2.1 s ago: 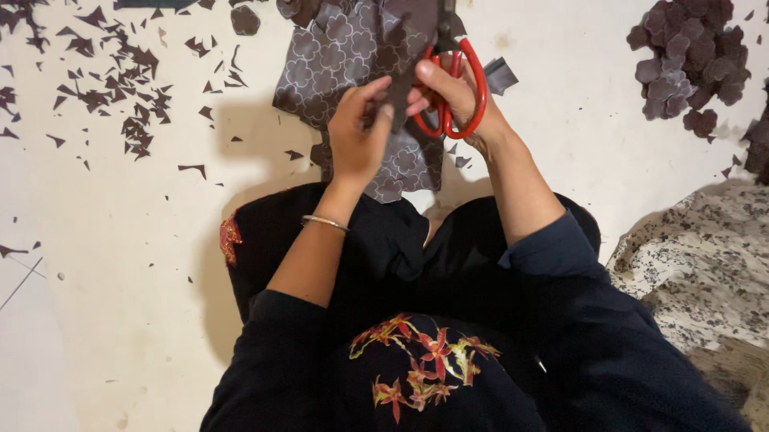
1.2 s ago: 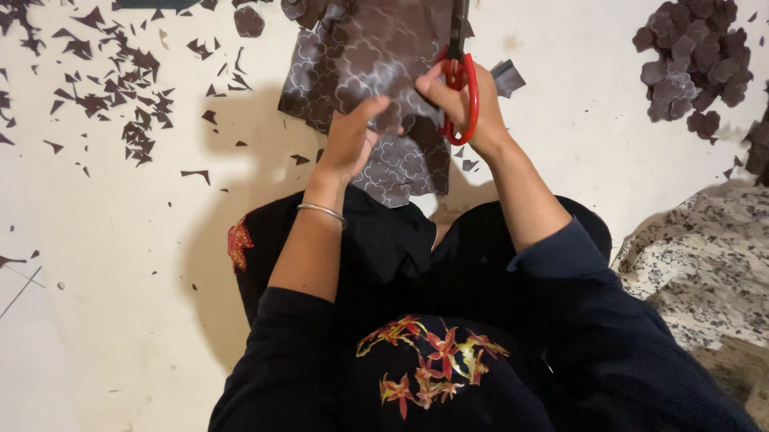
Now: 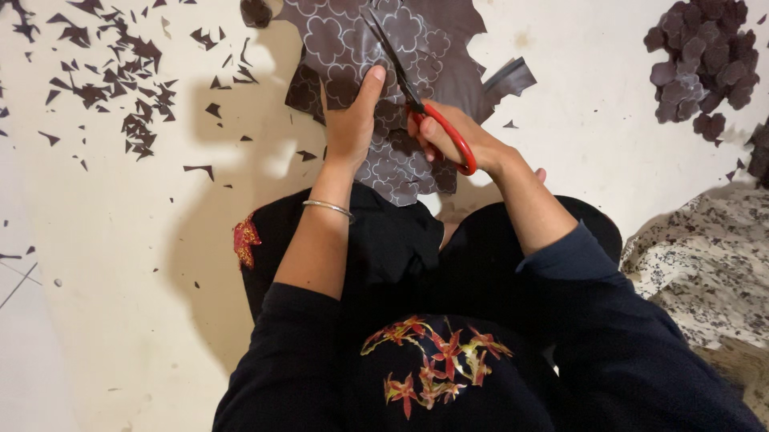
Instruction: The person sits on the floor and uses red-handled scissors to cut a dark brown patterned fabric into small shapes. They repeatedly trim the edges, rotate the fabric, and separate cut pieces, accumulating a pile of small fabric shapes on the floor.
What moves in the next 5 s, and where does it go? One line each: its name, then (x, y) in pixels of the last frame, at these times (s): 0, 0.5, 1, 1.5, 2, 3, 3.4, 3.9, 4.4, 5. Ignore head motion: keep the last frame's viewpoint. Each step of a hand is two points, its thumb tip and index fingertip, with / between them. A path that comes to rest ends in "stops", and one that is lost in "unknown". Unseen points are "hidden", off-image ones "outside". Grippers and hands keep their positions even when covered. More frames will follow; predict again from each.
red-handled scissors: (416, 104) (412, 106) (413, 106) (408, 107) (409, 108) (415, 104) (416, 102) (418, 99) (435, 90) (431, 97)
left hand: (377, 72)/(372, 62) (375, 74)/(363, 55) (382, 76)/(369, 66) (384, 78)/(364, 63) (384, 78)/(361, 61) (383, 79)/(348, 71) (381, 78)/(355, 68) (381, 79)/(344, 71) (358, 77)/(375, 63) (374, 62)/(352, 32)
right hand: (427, 123)/(419, 136) (430, 117)/(418, 138) (438, 117)/(408, 142) (438, 116)/(422, 149) (438, 119)/(425, 148) (443, 112)/(429, 144) (439, 103)/(437, 149) (443, 95)/(438, 141) (440, 102)/(426, 119) (434, 116)/(422, 122)

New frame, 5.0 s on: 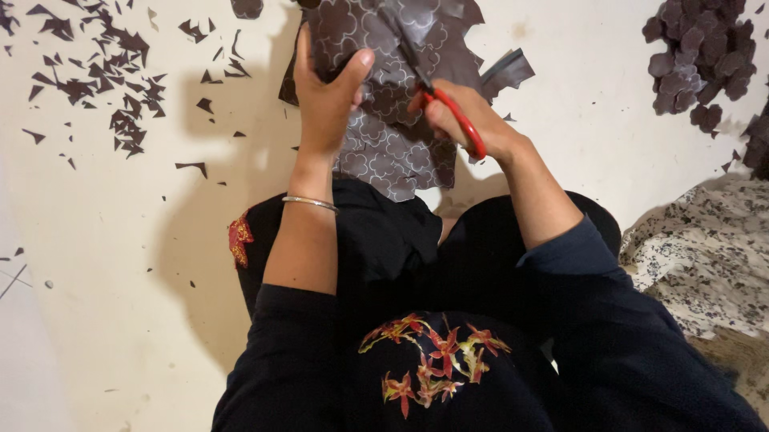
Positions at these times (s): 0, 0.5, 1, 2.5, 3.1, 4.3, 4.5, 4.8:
red-handled scissors: (428, 89) (429, 82) (427, 78) (413, 107) (413, 101) (425, 97) (427, 97) (432, 102)
large brown flower-patterned fabric sheet: (361, 38) (361, 36) (361, 34) (371, 44) (375, 43) (379, 46) stops
left hand: (369, 53)/(346, 22) (374, 56)/(349, 25) (370, 56)/(344, 21) (357, 59)/(337, 23) (368, 57)/(329, 20) (366, 57)/(325, 13) (366, 58)/(331, 13) (366, 62)/(338, 21)
right hand: (432, 109)/(419, 115) (442, 96)/(420, 112) (449, 95)/(435, 116) (423, 132)/(409, 127) (430, 122)/(408, 131) (443, 114)/(439, 124) (441, 119)/(445, 125) (442, 121)/(446, 127)

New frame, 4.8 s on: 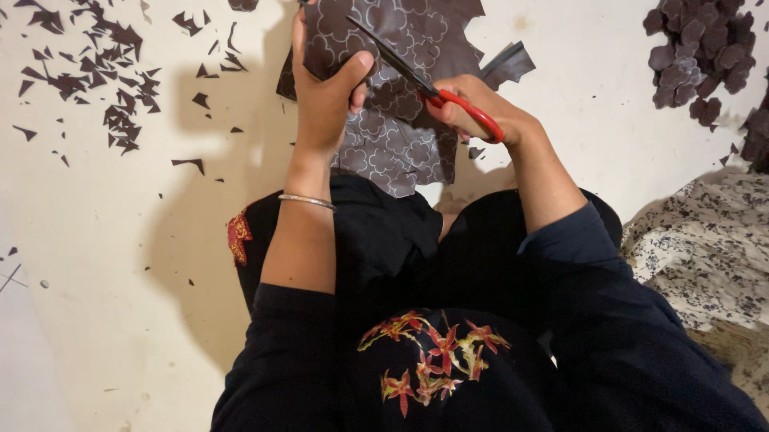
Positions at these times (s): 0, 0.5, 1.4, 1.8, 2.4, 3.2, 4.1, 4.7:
red-handled scissors: (433, 95) (423, 96) (423, 96) (411, 92) (417, 85) (416, 98) (420, 95) (424, 92)
large brown flower-patterned fabric sheet: (379, 42) (381, 43) (386, 43) (389, 42) (380, 47) (379, 59) stops
left hand: (366, 54)/(337, 11) (370, 60)/outside (370, 66)/outside (370, 46)/(356, 12) (341, 45)/(342, 6) (358, 51)/(347, 25) (371, 60)/outside (364, 56)/outside
right hand: (444, 114)/(447, 121) (446, 111)/(428, 128) (441, 115)/(437, 126) (434, 106)/(413, 127) (427, 108)/(427, 119) (443, 104)/(426, 136) (437, 112)/(433, 124) (443, 112)/(446, 120)

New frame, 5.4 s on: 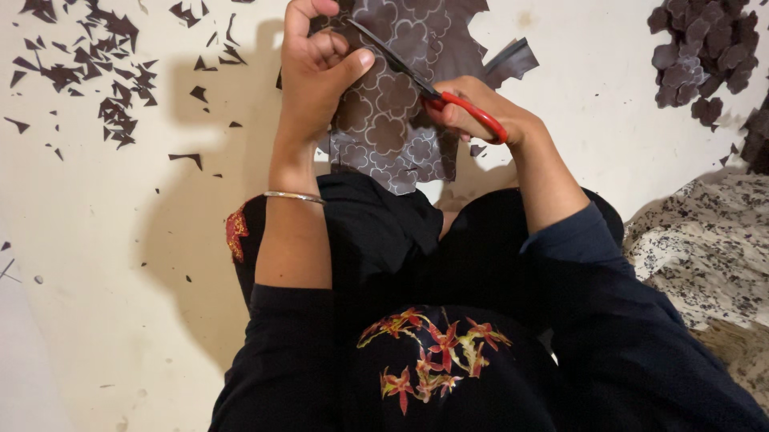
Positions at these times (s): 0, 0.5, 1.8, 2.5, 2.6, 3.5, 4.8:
red-handled scissors: (433, 95) (432, 99) (425, 110) (426, 111) (426, 112) (423, 96) (420, 99)
left hand: (366, 57)/(333, 13) (369, 59)/(340, 25) (374, 83)/outside (375, 86)/outside (375, 90)/(356, 1) (372, 87)/(349, 2) (371, 88)/outside
right hand: (450, 116)/(453, 124) (457, 121)/(434, 130) (451, 124)/(441, 138) (451, 127)/(429, 144) (449, 130)/(429, 145) (455, 103)/(443, 138) (455, 101)/(448, 138)

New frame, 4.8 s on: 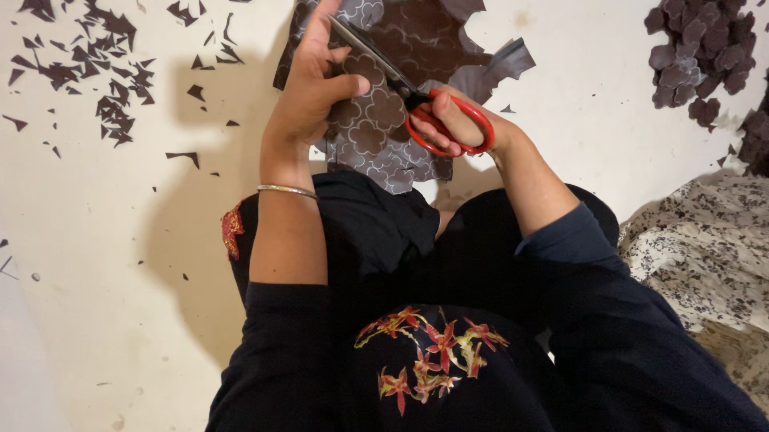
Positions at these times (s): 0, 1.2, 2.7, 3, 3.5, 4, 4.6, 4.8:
red-handled scissors: (415, 98) (534, 427) (536, 252) (490, 288) (475, 327) (471, 323) (471, 310) (489, 323)
large brown flower-patterned fabric sheet: (390, 60) (355, 58) stops
small brown flower-patterned fabric piece: hidden hidden (405, 263) (387, 272) (397, 292) (395, 303) (396, 291) (395, 285)
left hand: (366, 87)/outside (338, 52)/(333, 33) (441, 280)/(440, 260) (424, 291)/(428, 270) (434, 307)/(438, 291) (439, 319)/(438, 303) (438, 309)/(437, 292) (429, 299)/(430, 281)
right hand: (449, 100)/(443, 138) outside (467, 268)/(486, 262) (470, 318)/(459, 270) (483, 391)/(445, 303) (489, 384)/(454, 314) (491, 364)/(458, 310) (508, 387)/(458, 307)

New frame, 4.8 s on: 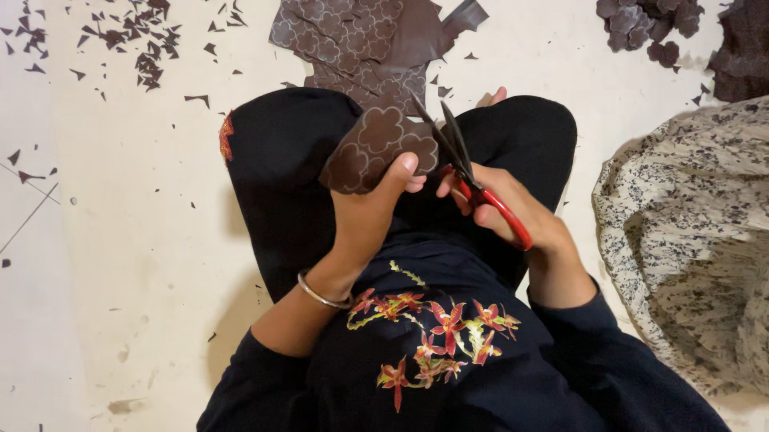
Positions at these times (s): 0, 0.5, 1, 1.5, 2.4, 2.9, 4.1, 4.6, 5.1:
red-handled scissors: (469, 182) (463, 183) (458, 180) (461, 161) (454, 150) (500, 149) (524, 90) (566, 70) (567, 68)
small brown flower-patterned fabric piece: (376, 149) (389, 157) (388, 155) (386, 108) (374, 107) (151, 62) (442, 111) (480, 80) (480, 79)
left hand: (407, 158)/(409, 147) (415, 161)/(414, 152) (414, 158)/(414, 154) (380, 136)/(408, 139) (360, 113)/(365, 108) (210, 86)/(208, 93) (428, 144)/(421, 124) (692, 395)/outside outside
right hand: (486, 219)/(445, 194) (481, 229)/(450, 198) (485, 221)/(462, 206) (470, 194)/(442, 179) (449, 197)/(454, 158) (491, 195)/(481, 140) (471, 119)/(489, 102) (503, 96)/(524, 83) (503, 94)/(525, 85)

